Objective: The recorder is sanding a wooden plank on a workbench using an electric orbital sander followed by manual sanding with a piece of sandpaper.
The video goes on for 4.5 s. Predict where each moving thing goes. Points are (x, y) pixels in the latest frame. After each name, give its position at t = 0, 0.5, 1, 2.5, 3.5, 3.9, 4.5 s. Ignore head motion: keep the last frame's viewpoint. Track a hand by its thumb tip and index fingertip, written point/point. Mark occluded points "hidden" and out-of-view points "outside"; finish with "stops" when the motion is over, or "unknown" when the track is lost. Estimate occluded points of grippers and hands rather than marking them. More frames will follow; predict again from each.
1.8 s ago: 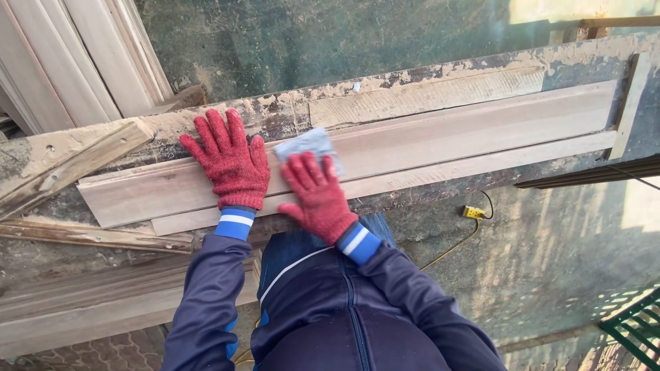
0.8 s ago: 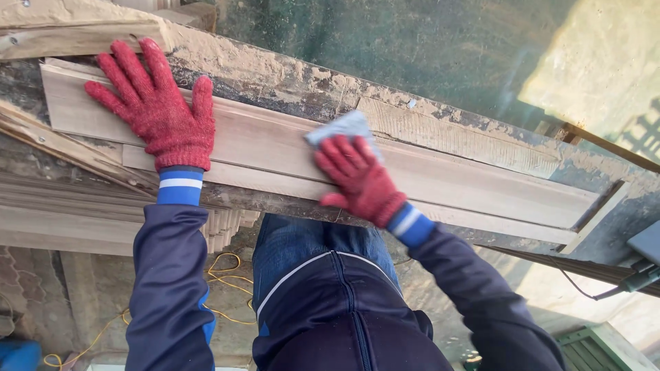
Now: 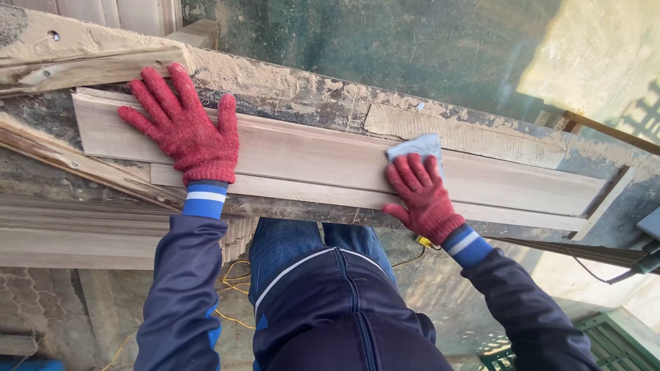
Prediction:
folded gray-blue sandpaper: (416, 160) (437, 163) (445, 163) (436, 162) (410, 155) (470, 201) (362, 162)
left hand: (234, 94)/(175, 64) (241, 95)/(185, 63) (239, 95)/(179, 67) (244, 95)/(188, 50) (248, 92)/(193, 49) (246, 94)/(193, 53) (251, 90)/(195, 48)
right hand: (380, 210)/(387, 166) (394, 206)/(410, 166) (405, 207)/(427, 170) (381, 170)/(424, 148) (357, 166)/(401, 142) (430, 197)/(464, 185) (315, 191)/(340, 158)

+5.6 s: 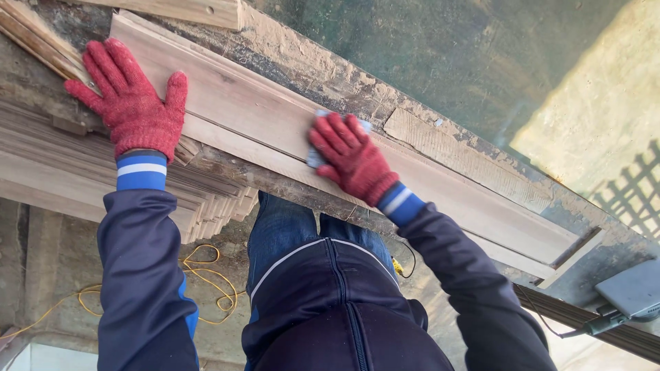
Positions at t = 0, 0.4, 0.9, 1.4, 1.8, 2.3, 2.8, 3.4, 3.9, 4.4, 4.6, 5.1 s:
folded gray-blue sandpaper: (336, 140) (366, 151) (359, 160) (273, 119) (155, 58) (154, 63) (195, 61) (173, 50) (334, 133) (326, 128) (278, 98) (318, 121)
left hand: (180, 74)/(111, 42) (185, 75)/(116, 43) (190, 76)/(125, 43) (160, 90)/(124, 52) (140, 76)/(120, 46) (134, 71)/(126, 58) (141, 71)/(134, 61) (136, 71)/(108, 41) (134, 73)/(130, 69) (137, 70)/(130, 63) (141, 75)/(130, 57) (143, 73)/(133, 59)
right hand: (313, 170)/(310, 127) (338, 176)/(341, 137) (336, 183)/(342, 150) (249, 153)/(256, 109) (133, 103)/(133, 51) (130, 107)/(122, 55) (161, 97)/(160, 46) (138, 86)/(125, 34) (284, 143)/(299, 108) (280, 155)/(293, 111) (226, 129)/(236, 82) (275, 137)/(281, 103)

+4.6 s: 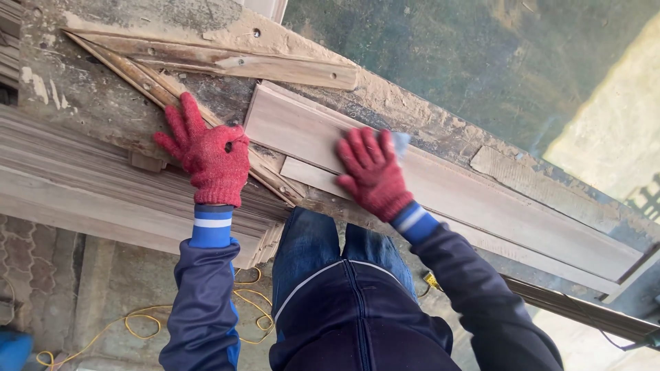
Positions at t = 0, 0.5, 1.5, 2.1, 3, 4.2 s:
folded gray-blue sandpaper: (377, 153) (410, 169) (453, 197) (505, 217) (474, 189) (473, 193)
left hand: (245, 137)/(237, 122) (248, 135)/(239, 123) (254, 154)/(249, 140) (339, 142)/(333, 114) (403, 136)/(391, 109) (401, 135)/(392, 109)
right hand: (331, 182)/(336, 140) (372, 186)/(374, 155) (414, 195)/(443, 173) (474, 207)/(508, 194) (437, 208)/(455, 177) (428, 210)/(448, 181)

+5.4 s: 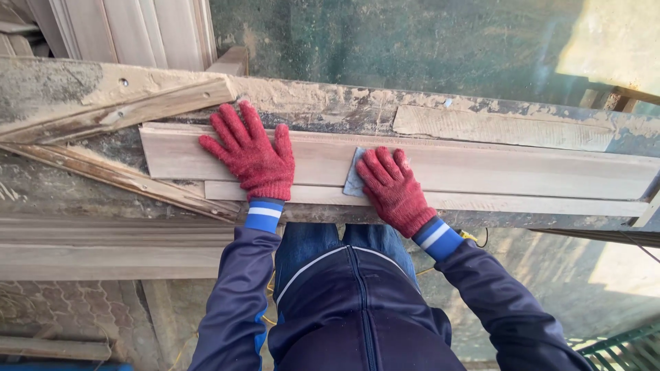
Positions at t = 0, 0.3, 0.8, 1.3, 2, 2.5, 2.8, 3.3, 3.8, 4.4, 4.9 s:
folded gray-blue sandpaper: (369, 173) (333, 158) (346, 163) (350, 169) (411, 168) (348, 148) (385, 157) (412, 156) (479, 169) (349, 152) (297, 151)
left hand: (286, 126)/(245, 103) (282, 123)/(246, 103) (281, 125)/(243, 103) (280, 125)/(240, 104) (280, 126)/(241, 106) (282, 126)/(243, 105) (280, 129)/(241, 107) (281, 129)/(243, 108) (288, 127)/(248, 104) (190, 162)/(149, 141) (184, 160)/(137, 147)
right hand: (363, 188)/(358, 163) (328, 174)/(317, 147) (337, 175)/(326, 154) (343, 181)/(329, 159) (383, 201)/(392, 173) (330, 200)/(328, 161) (356, 205)/(362, 167) (366, 199)/(385, 159) (429, 192)/(455, 163) (321, 207)/(332, 166) (284, 209)/(283, 170)

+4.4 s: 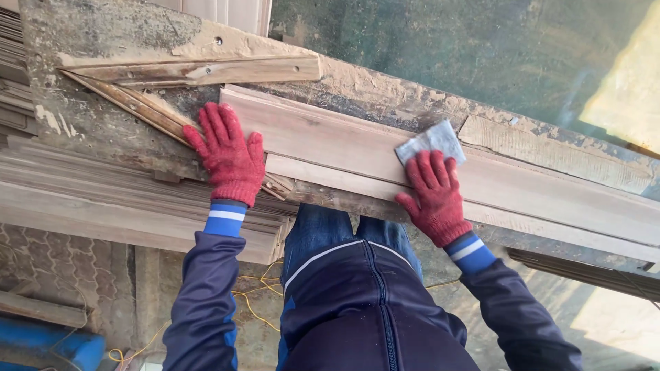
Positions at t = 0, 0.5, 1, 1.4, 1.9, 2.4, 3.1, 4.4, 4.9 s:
folded gray-blue sandpaper: (430, 150) (381, 142) (380, 136) (349, 126) (325, 114) (263, 96) (327, 124) (402, 151) (339, 133)
left hand: (260, 136)/(225, 107) (255, 133)/(214, 111) (254, 134)/(215, 112) (256, 134)/(219, 111) (252, 133)/(217, 111) (240, 133)/(217, 115) stops
right hand: (392, 199)/(407, 161) (355, 195)/(363, 157) (354, 194)/(362, 152) (323, 189)/(334, 145) (306, 179)/(311, 135) (258, 157)/(252, 119) (324, 174)/(312, 143) (378, 189)/(380, 162) (327, 171)/(322, 153)

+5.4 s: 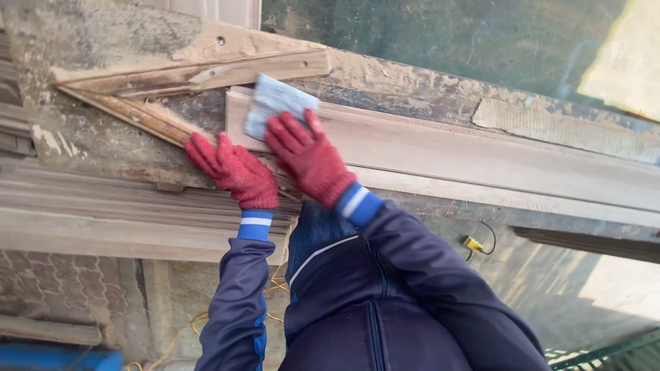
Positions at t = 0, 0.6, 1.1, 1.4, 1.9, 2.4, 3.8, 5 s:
folded gray-blue sandpaper: (279, 110) (378, 121) (426, 139) (360, 118) (330, 104) (318, 99) (411, 138) (247, 77)
left hand: (239, 146)/(224, 131) (245, 148)/(233, 135) (259, 133)/(216, 138) (256, 133)/(210, 139) (260, 131)/(211, 137) (262, 131)/(213, 136) (268, 133)/(220, 136) (258, 142)/(223, 133)
right hand: (278, 159)/(266, 135) (356, 172)/(359, 141) (400, 193)/(406, 158) (354, 182)/(347, 140) (331, 169)/(320, 127) (318, 169)/(308, 123) (387, 196)/(395, 156) (256, 139)/(241, 102)

